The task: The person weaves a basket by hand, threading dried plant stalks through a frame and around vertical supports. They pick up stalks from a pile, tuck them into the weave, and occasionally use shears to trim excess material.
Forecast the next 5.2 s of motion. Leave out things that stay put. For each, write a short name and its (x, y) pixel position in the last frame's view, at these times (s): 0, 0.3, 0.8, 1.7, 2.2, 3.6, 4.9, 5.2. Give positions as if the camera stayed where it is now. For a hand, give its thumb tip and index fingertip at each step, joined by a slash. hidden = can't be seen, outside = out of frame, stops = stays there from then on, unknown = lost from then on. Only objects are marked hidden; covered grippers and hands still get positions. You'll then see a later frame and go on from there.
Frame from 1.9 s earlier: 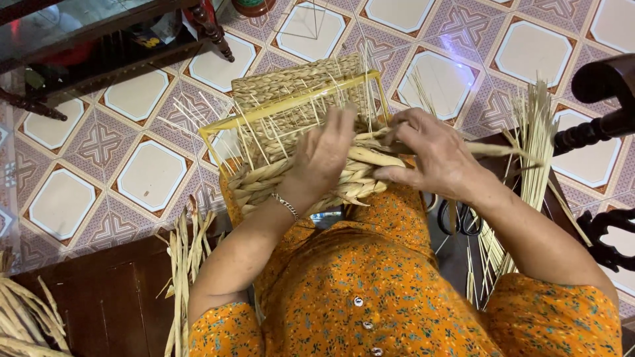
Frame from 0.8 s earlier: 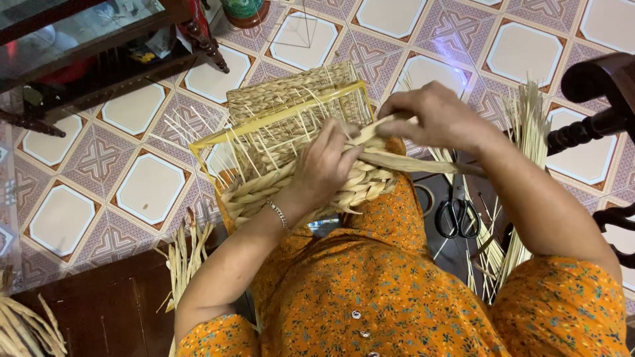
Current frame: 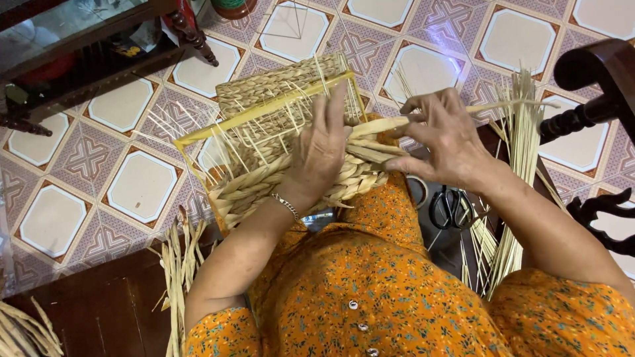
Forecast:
partly woven basket with yellow frame: (281, 154) (282, 156) (284, 160) (289, 158) (283, 160) (204, 160) (293, 137) (297, 133)
long dried plant stalk: (389, 152) (393, 149) (364, 59) (440, 157) (438, 155) (243, 264) (269, 266) (292, 259)
left hand: (340, 123)/(341, 94) (345, 134)/(358, 123) (351, 126)/(346, 108) (359, 138)/(356, 119) (366, 123)/(358, 144) (96, 159)/(101, 166) (207, 168)/(202, 162) (210, 173)/(209, 160)
right hand: (389, 166)/(402, 139) (402, 151)/(404, 140) (371, 121)/(375, 114) (394, 114)/(395, 99) (413, 93)/(400, 94) (315, 110)/(311, 118) (360, 136)/(374, 133) (252, 173)/(242, 163)

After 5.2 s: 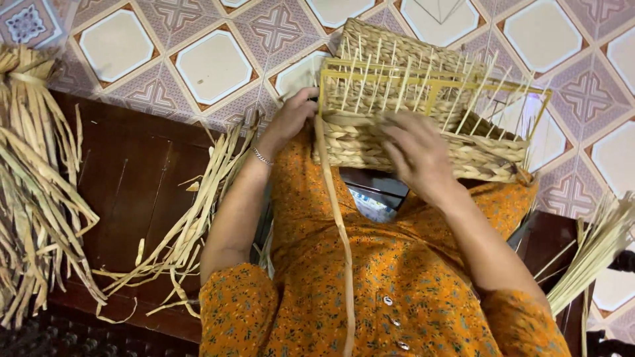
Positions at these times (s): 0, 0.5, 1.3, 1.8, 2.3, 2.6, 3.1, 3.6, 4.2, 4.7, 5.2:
long dried plant stalk: (342, 233) (470, 105) (450, 120) (432, 134) (429, 138) (436, 142) (404, 184) (429, 156) (418, 131) (455, 139) (405, 154)
left hand: (317, 109)/(321, 95) (323, 118)/(318, 96) (334, 121)/(340, 115) (335, 116)/(329, 115) (342, 112)/(345, 112) (344, 140)/(353, 119) (357, 129)/(354, 123) (347, 123)/(343, 120) (361, 116)/(358, 121) (357, 125)/(363, 120) (369, 131)/(362, 129)
right hand: (383, 144)/(384, 130) (346, 135)/(345, 130) (349, 116)/(352, 112) (359, 124)/(373, 127) (357, 154)/(364, 134) (375, 123)/(372, 123) (379, 121)/(379, 126) (366, 123)/(383, 132) (409, 133)/(424, 134) (403, 138)/(402, 138) (397, 115)/(402, 125)

